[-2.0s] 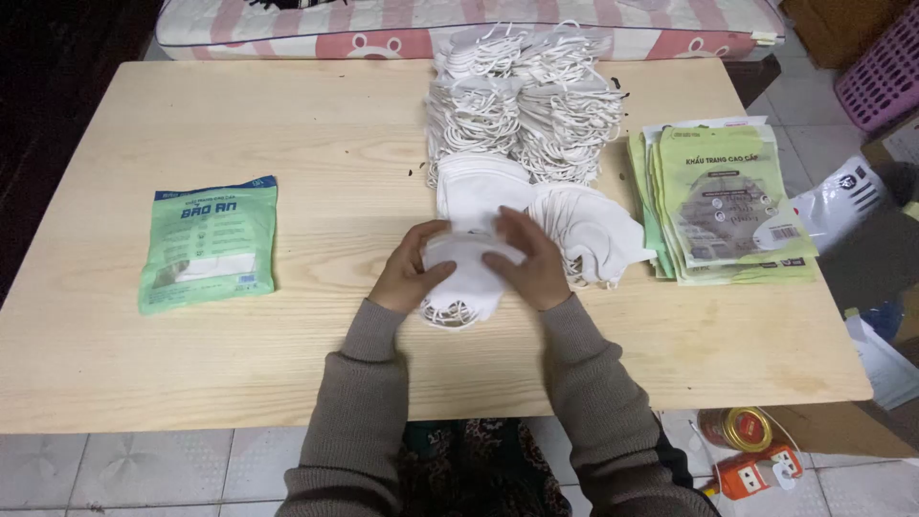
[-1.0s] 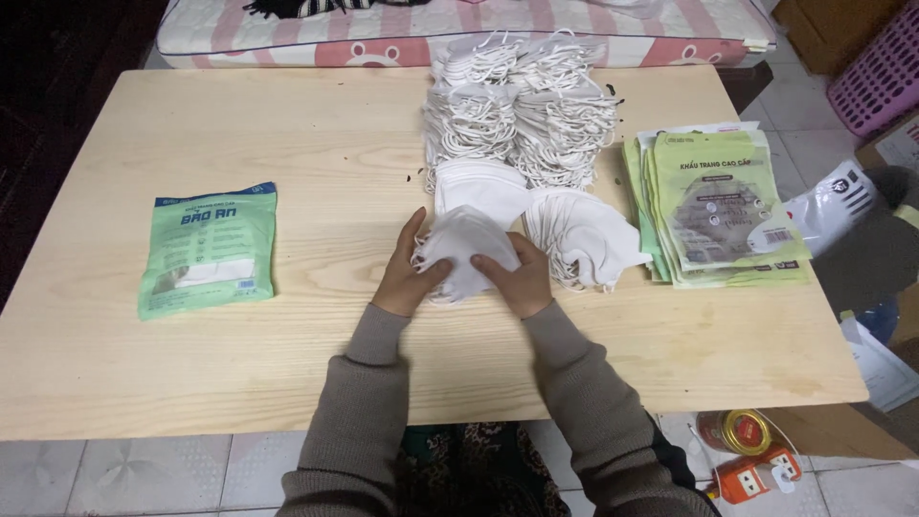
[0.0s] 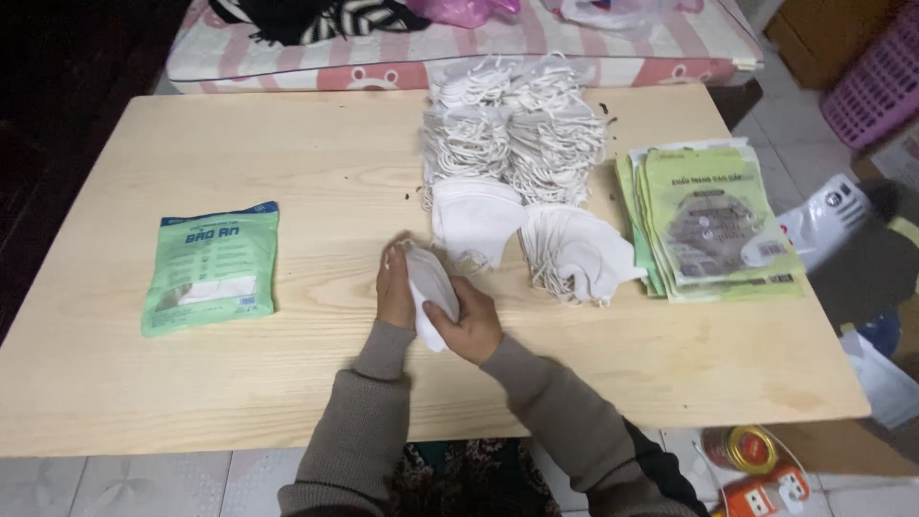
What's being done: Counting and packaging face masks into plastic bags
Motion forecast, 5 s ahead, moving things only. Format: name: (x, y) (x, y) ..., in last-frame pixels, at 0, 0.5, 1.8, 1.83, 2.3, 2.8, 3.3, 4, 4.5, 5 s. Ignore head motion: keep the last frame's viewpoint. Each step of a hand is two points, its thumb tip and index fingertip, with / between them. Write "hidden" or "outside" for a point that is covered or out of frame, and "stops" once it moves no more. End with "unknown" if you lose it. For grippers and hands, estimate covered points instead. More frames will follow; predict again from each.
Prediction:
left hand: (392, 238)/(406, 231) (398, 243)/(427, 245) (394, 244)/(402, 244) (395, 243)/(403, 244) (402, 240)/(419, 242) (394, 243)/(407, 245) (397, 241)/(416, 244) (408, 238)/(437, 245) (408, 242)/(433, 250) (414, 240)/(443, 247)
right hand: (428, 303)/(436, 281) (456, 288)/(448, 274) (459, 289)/(445, 278) (456, 291)/(444, 277) (454, 290)/(453, 251) (449, 301)/(444, 274) (442, 305)/(442, 267) (450, 293)/(452, 252) (453, 293)/(450, 264) (427, 328)/(437, 265)

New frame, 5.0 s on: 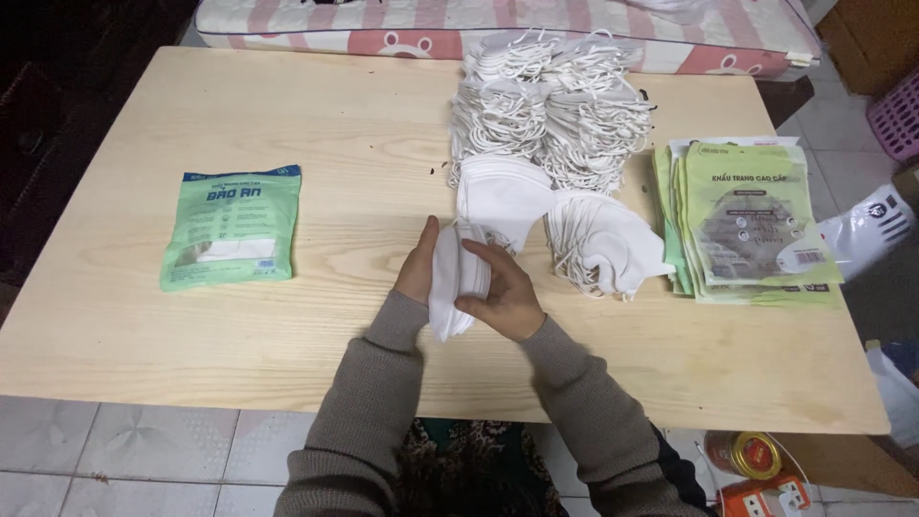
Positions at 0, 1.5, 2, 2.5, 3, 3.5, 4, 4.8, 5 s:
stack of white face masks: (455, 280) (475, 245) (460, 265) (460, 273) (401, 242) (402, 246) (427, 255) (434, 271) (436, 270)
left hand: (441, 215)/(468, 226) (487, 265)/(462, 233) (478, 303)/(454, 243) (455, 291)/(452, 255) (404, 246)/(398, 231) (405, 246)/(395, 228) (428, 260)/(414, 244) (389, 228)/(429, 230) (443, 267)/(438, 246)
right hand: (449, 306)/(463, 244) (493, 264)/(514, 227) (463, 283)/(477, 236) (463, 284)/(471, 270) (507, 212)/(510, 173) (511, 201)/(509, 189) (531, 185)/(534, 179) (467, 294)/(461, 290) (469, 299)/(459, 290)

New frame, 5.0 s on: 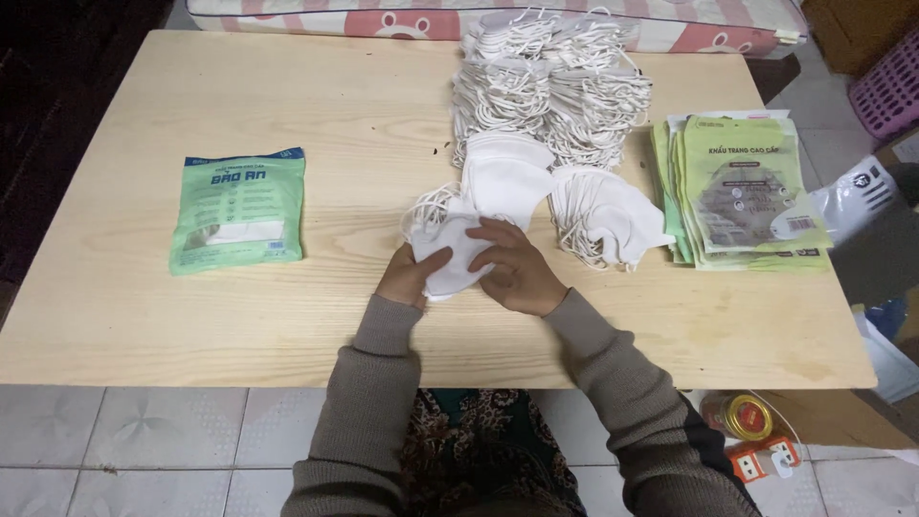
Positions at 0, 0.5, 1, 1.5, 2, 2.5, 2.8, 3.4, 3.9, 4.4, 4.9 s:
stack of white face masks: (448, 250) (484, 261) (435, 226) (406, 216) (408, 216) (406, 219) (399, 219) (305, 275) (522, 341) (568, 281) (494, 324)
yellow-green plastic mask bag: (751, 187) (751, 187) (751, 187) (751, 187) (751, 192) (759, 201) (748, 197) (449, 304) (430, 291) (414, 290) (420, 294)
left hand: (455, 246)/(447, 227) (479, 289)/(477, 249) (460, 232)/(442, 216) (428, 235)/(419, 215) (429, 231)/(421, 214) (429, 234)/(421, 216) (421, 236)/(412, 219) (338, 284)/(308, 265) (500, 372)/(488, 324) (464, 301)/(456, 258) (475, 326)/(470, 309)
right hand: (481, 277)/(472, 268) (490, 276)/(497, 221) (629, 249)/(627, 220) (728, 259)/(734, 233) (728, 246)/(727, 237) (717, 273)/(714, 215) (736, 245)/(735, 212) (419, 298)/(430, 251) (497, 339)/(483, 306) (569, 276)/(572, 262) (499, 322)/(495, 301)

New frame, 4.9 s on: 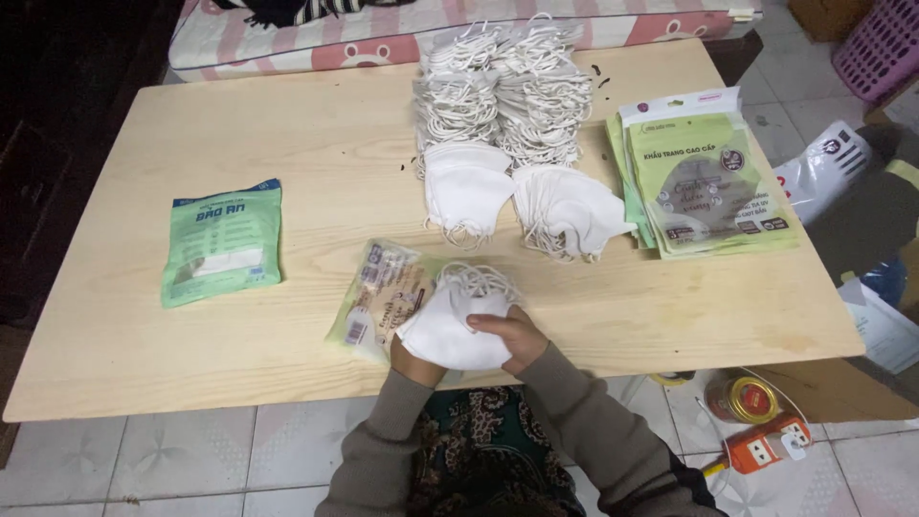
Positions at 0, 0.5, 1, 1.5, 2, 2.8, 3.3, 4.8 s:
stack of white face masks: (459, 323) (465, 316) (440, 330) (433, 360) (418, 355) (306, 226) (291, 240) (291, 240)
yellow-green plastic mask bag: (393, 302) (391, 305) (410, 315) (445, 355) (434, 352) (311, 222) (296, 233) (295, 234)
left hand: (450, 328)/(446, 312) (409, 312)/(408, 301) (458, 335)/(455, 313) (381, 356)/(337, 307) (397, 356)/(366, 372) (315, 266)/(321, 228) (310, 282)/(307, 237) (409, 226)/(418, 221)
right hand: (463, 321)/(460, 301) (462, 315)/(467, 290) (447, 335)/(444, 320) (482, 313)/(475, 306) (514, 317)/(514, 296) (481, 305)/(478, 296) (477, 203)/(486, 169) (490, 186)/(493, 182)

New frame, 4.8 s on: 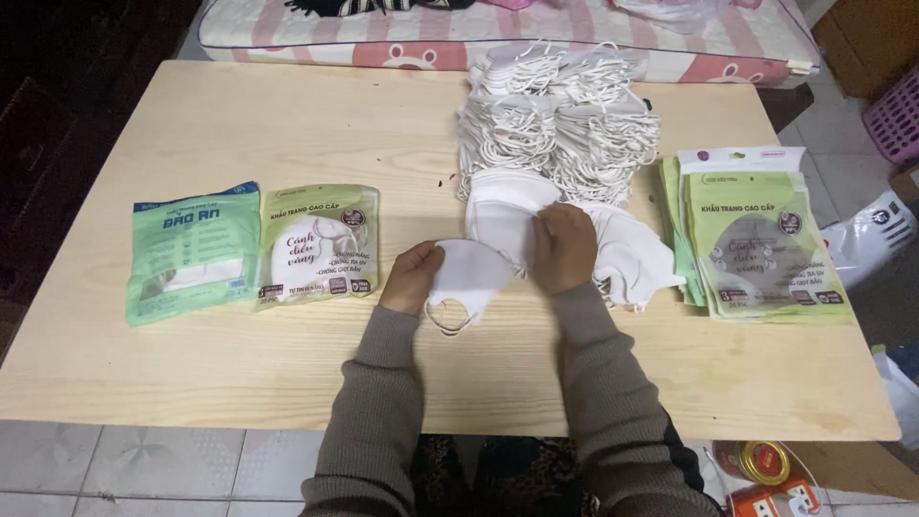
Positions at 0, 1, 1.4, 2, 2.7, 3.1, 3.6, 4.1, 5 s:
right hand: (534, 219)/(537, 215) (503, 238)/(513, 230) (518, 237)/(537, 196) (514, 241)/(517, 233) (495, 245)/(502, 241) (514, 240)/(534, 203) (560, 212)/(566, 211) (504, 245)/(508, 236) (548, 217)/(550, 218)

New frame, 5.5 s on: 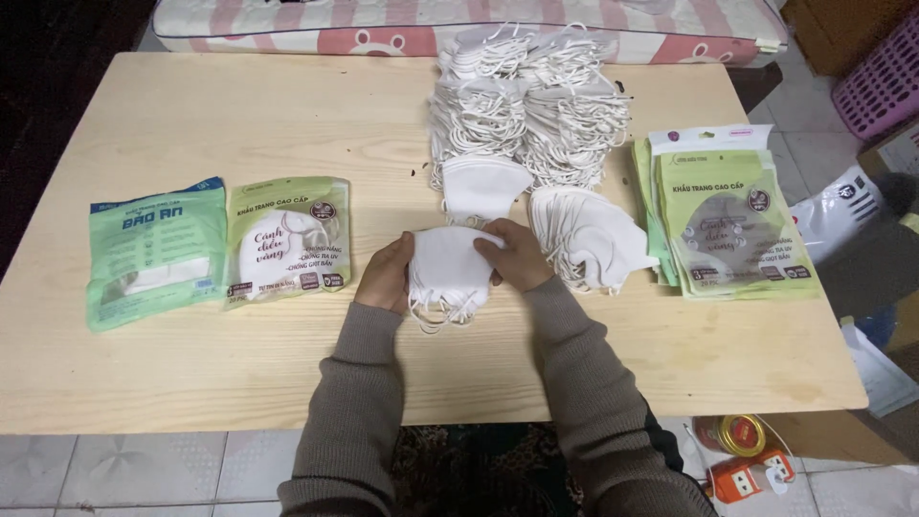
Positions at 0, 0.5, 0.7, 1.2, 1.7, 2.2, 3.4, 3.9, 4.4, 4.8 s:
left hand: (409, 235)/(425, 232) (427, 244)/(434, 235) (428, 245)/(435, 235) (426, 244)/(432, 236) (420, 236)/(431, 230) (426, 241)/(420, 212) (436, 240)/(441, 238) (432, 235)/(442, 240) (423, 237)/(432, 243) (425, 234)/(437, 238)
right hand: (478, 240)/(480, 238) (501, 203)/(523, 162) (504, 202)/(519, 169) (545, 197)/(553, 194) (489, 236)/(496, 231) (505, 199)/(519, 170) (499, 189)/(510, 165) (513, 174)/(520, 171) (556, 191)/(559, 193) (497, 224)/(502, 214)

